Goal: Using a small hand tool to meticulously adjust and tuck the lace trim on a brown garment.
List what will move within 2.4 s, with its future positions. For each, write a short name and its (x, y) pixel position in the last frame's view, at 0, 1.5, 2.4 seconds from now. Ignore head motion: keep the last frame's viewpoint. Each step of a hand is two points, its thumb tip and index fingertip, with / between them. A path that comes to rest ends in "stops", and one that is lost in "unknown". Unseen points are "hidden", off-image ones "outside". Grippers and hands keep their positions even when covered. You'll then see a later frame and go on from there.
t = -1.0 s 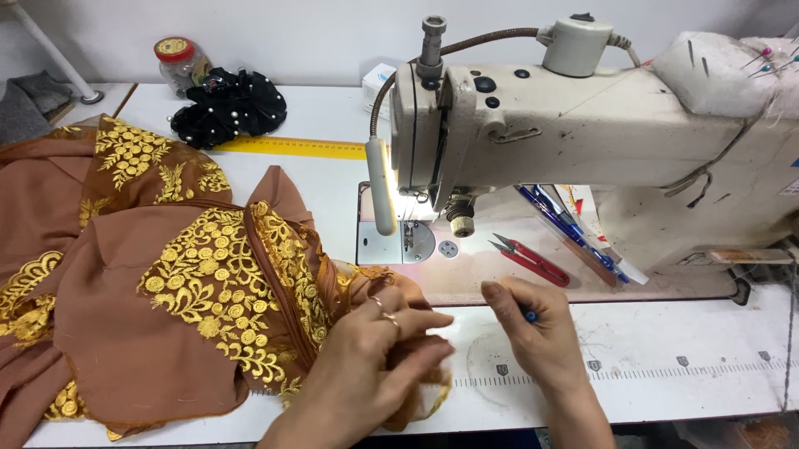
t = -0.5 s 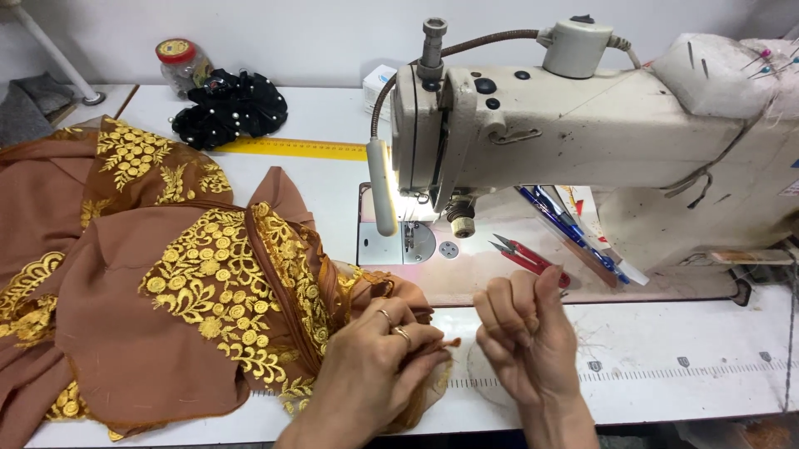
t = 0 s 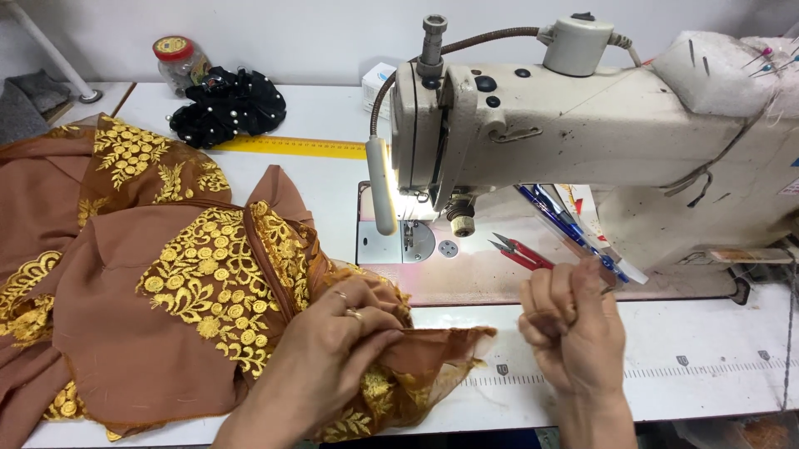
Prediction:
left hand: (399, 336)/(404, 326) (424, 347)/(422, 333) (394, 324)/(393, 306)
right hand: (594, 257)/(574, 317) (440, 315)/(462, 339) (488, 295)/(511, 330)

